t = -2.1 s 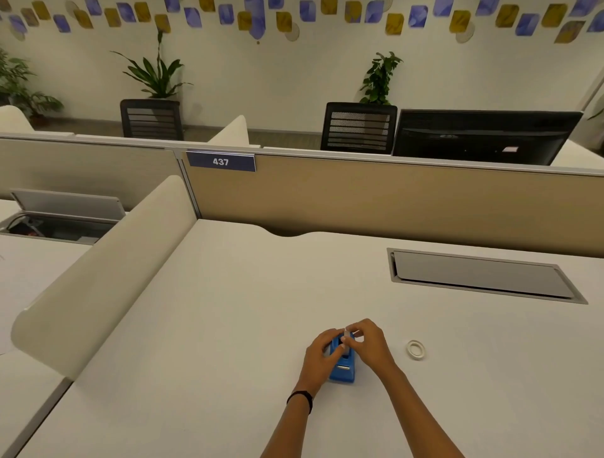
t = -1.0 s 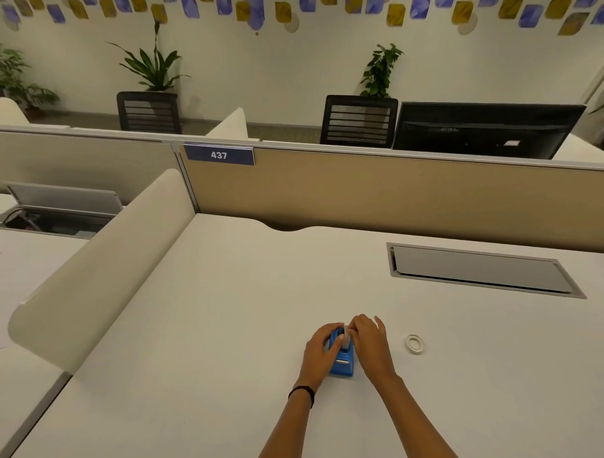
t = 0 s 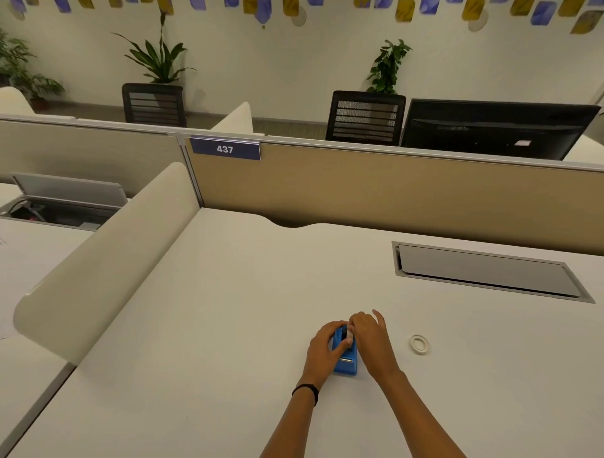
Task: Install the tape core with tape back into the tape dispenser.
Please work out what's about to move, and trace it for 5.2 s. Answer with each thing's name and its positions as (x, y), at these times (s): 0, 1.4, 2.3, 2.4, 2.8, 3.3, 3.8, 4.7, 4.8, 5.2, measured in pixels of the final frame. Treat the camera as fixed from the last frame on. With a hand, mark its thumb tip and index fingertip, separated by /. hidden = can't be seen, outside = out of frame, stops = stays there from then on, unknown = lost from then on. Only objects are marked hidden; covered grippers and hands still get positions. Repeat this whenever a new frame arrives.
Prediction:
right hand: (346, 329)/(346, 326) (351, 322)/(350, 325) (361, 318)/(358, 319) (374, 320)/(365, 318) (371, 320)/(366, 313) (352, 326)/(352, 327) (349, 329)/(352, 330) (352, 324)/(351, 329) (351, 327)/(349, 331) (349, 329)/(348, 331)

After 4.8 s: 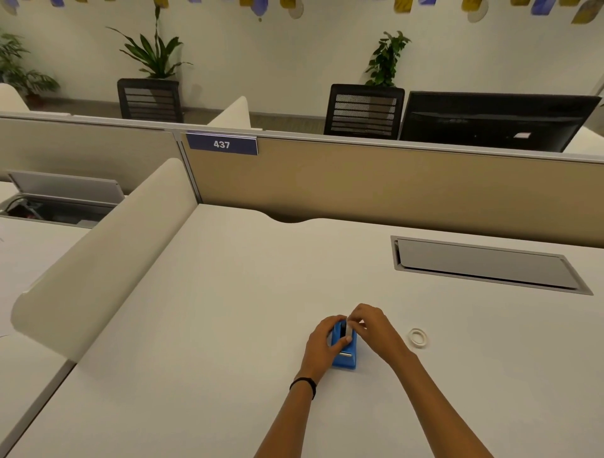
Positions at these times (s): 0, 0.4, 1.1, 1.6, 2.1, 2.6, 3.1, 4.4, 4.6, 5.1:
left hand: (350, 335)/(344, 317) (350, 335)/(344, 317) (347, 325)/(341, 312) (347, 330)/(344, 316) (350, 332)/(343, 316) (349, 333)/(344, 316) (349, 332)/(344, 316) (339, 325)/(342, 315) stops
right hand: (350, 321)/(348, 325) (348, 323)/(347, 325) (351, 314)/(349, 322) (359, 309)/(355, 315) (359, 314)/(351, 321) (347, 322)/(347, 318) (351, 319)/(353, 323) (346, 344)/(346, 341) (346, 348)/(346, 344) (352, 352)/(353, 344)

